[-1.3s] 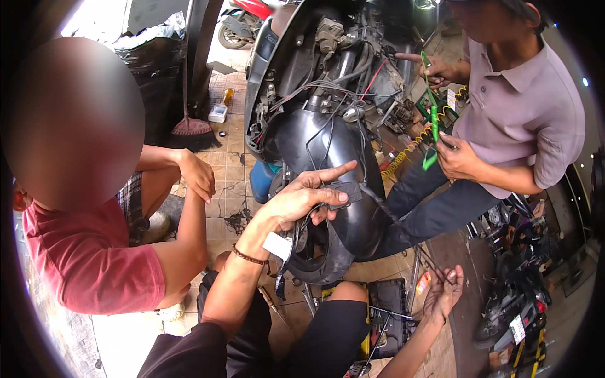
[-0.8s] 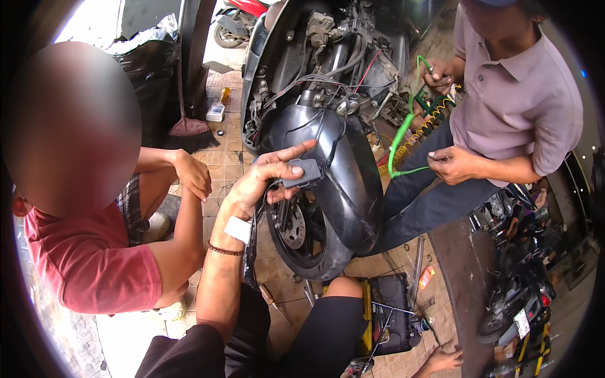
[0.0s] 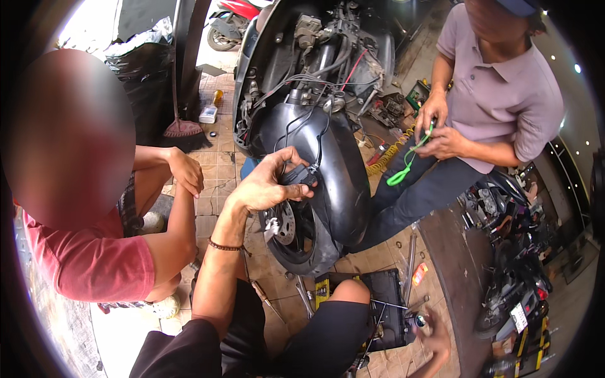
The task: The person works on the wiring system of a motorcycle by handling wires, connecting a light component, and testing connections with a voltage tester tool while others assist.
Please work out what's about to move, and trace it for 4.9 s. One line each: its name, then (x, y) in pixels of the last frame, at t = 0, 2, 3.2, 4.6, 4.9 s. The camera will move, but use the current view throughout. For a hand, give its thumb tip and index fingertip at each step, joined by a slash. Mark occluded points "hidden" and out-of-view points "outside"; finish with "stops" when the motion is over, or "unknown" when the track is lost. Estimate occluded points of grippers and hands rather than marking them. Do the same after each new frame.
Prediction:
black wiring harness with control module: (299, 177) (294, 178) (332, 229) (349, 224) (368, 201)
left hand: (315, 188)/(311, 171) (320, 170)/(315, 182) (346, 238)/(349, 222) (288, 192)/(299, 185) (297, 192)/(308, 184)
right hand: (415, 337)/(427, 315) outside (339, 240)/(341, 241) (397, 248)/(393, 236) (409, 249)/(404, 237)

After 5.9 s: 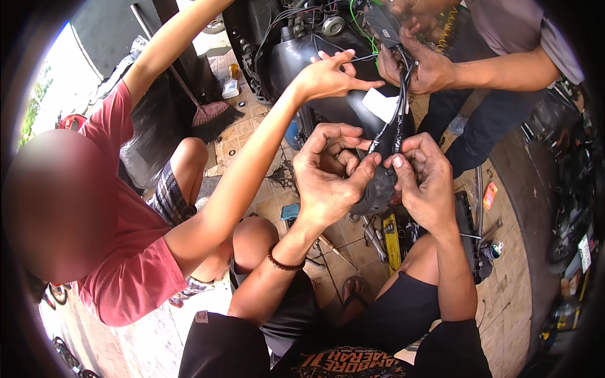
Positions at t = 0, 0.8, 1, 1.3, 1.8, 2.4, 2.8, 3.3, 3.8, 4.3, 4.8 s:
black wiring harness with control module: (402, 99) (416, 104) (416, 105) (414, 102) (408, 95) (412, 92) (414, 97) (411, 92) (426, 98) (426, 100) (424, 107)
left hand: (375, 161)/(358, 134) (388, 171)/(376, 155) (390, 172)/(376, 153) (392, 170)/(375, 149) (388, 173)/(370, 146) (377, 156)/(367, 143) (378, 158)/(372, 146) (387, 161)/(385, 163) (385, 157)/(375, 167) (385, 157)/(382, 181) (396, 160)/(391, 171)
right hand: (396, 156)/(401, 151) (400, 146)/(401, 143) (405, 142)/(405, 140) (408, 139)/(409, 134) (409, 135)/(409, 126) (404, 144)/(408, 127) (408, 137)/(405, 131) (392, 144)/(390, 146) (392, 146)/(381, 141) (423, 133)/(395, 132) (407, 135)/(395, 142)

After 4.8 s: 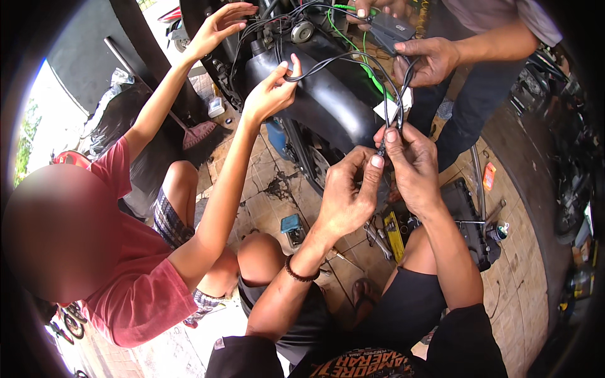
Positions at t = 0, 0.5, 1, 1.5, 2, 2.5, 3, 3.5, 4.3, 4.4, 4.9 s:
black wiring harness with control module: (401, 98) (384, 99) (380, 94) (380, 96) (375, 103) (353, 107) (355, 116) (319, 141) (309, 139) (320, 136) (295, 148)
left hand: (380, 159)/(377, 170) (359, 148)/(357, 172) (343, 139)/(355, 170) (336, 145)/(348, 172) (336, 150)/(339, 172) (269, 132)/(279, 154) (272, 139)/(277, 163) (223, 163)/(226, 183) (235, 227)/(246, 213) (265, 224)/(283, 205) (310, 159)/(318, 162)
right hand: (386, 131)/(376, 140) (398, 137)/(416, 118) (388, 140)/(400, 120) (375, 140)/(375, 143) (366, 148)/(368, 150) (383, 129)/(379, 131) (373, 115)/(369, 117) (370, 110)/(379, 102) (315, 157)/(332, 122) (321, 158)/(339, 116) (334, 166)/(335, 157)

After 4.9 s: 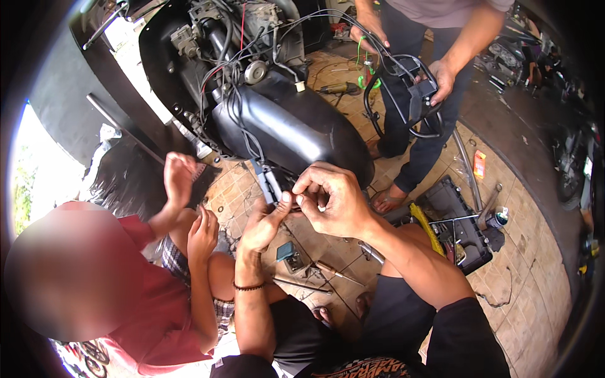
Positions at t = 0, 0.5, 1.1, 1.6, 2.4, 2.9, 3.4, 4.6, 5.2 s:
black wiring harness with control module: (270, 185) (259, 187) (219, 184) (231, 189) (211, 185) (214, 187) (248, 196) (238, 183) (238, 183)
black light cable with round connector: (388, 61) (388, 61) (388, 61) (388, 61) (388, 61) (388, 61) (388, 61) (390, 118) (383, 138)
left hand: (285, 194)/(295, 194) (278, 185)/(280, 192) (229, 204)/(250, 176) (240, 183)/(253, 174) (219, 201)/(221, 193) (227, 205)/(235, 196) (270, 213)/(258, 197) (392, 125)/(396, 112) (361, 154)/(377, 135)
right hand: (305, 199)/(302, 191) (323, 170)/(326, 163) (361, 141)/(375, 116) (297, 187)/(288, 176) (317, 184)/(342, 120) (362, 145)/(406, 106) (298, 215)/(292, 182) (416, 120)/(415, 118) (397, 136)/(396, 138)

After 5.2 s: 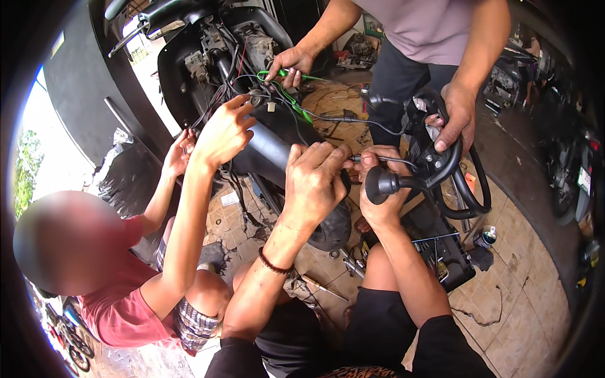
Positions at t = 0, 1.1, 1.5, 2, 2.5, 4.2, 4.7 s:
black light cable with round connector: (355, 159) (337, 159) (332, 158) (330, 159) (330, 164) (340, 161) (332, 160)
left hand: (332, 171)/(344, 155) (333, 171)/(337, 161) (331, 171)/(334, 159) (331, 170)/(332, 161) (328, 172)/(330, 165) (349, 171)/(344, 169) (339, 172)/(337, 161)
right hand: (362, 155)/(363, 157) (350, 161)/(351, 166) (342, 168)/(350, 158) (338, 167)/(351, 154) (344, 170)/(350, 157) (369, 149)/(377, 151) (355, 150)/(359, 145)

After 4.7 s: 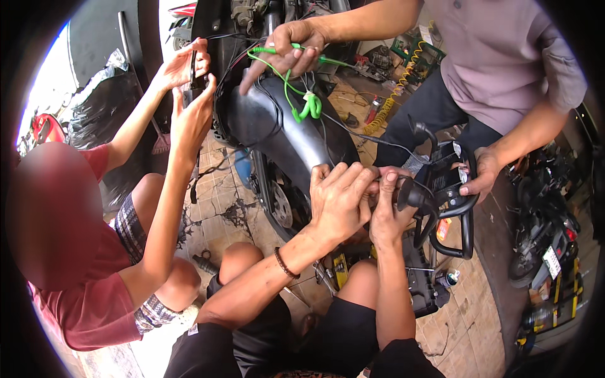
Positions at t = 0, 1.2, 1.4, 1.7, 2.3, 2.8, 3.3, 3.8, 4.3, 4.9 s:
black light cable with round connector: (378, 178) (382, 199) (354, 193) (340, 189) (340, 171) (341, 163) (343, 176) (332, 170) (344, 179) (331, 204)
green voltage tester with coiled lead: (304, 85) (304, 85) (304, 85) (304, 85) (304, 85) (281, 18) (299, 90) (349, 169) (377, 210) (421, 254)
left hand: (367, 187)/(372, 177) (365, 204)/(371, 202) (359, 184)/(361, 182) (343, 179)/(346, 178) (339, 169)/(342, 167) (358, 190)/(354, 169) (346, 178)/(349, 171) (331, 175)/(333, 165) (338, 190)/(344, 183) (337, 204)/(335, 199)
right hand: (391, 172)/(393, 168) (429, 172)/(421, 177) (405, 174)/(415, 167) (358, 181)/(359, 183) (359, 25)/(371, 24) (305, 14)/(311, 15) (343, 107)/(344, 103) (365, 211)/(367, 204) (343, 245)/(346, 221) (394, 231)/(405, 232)

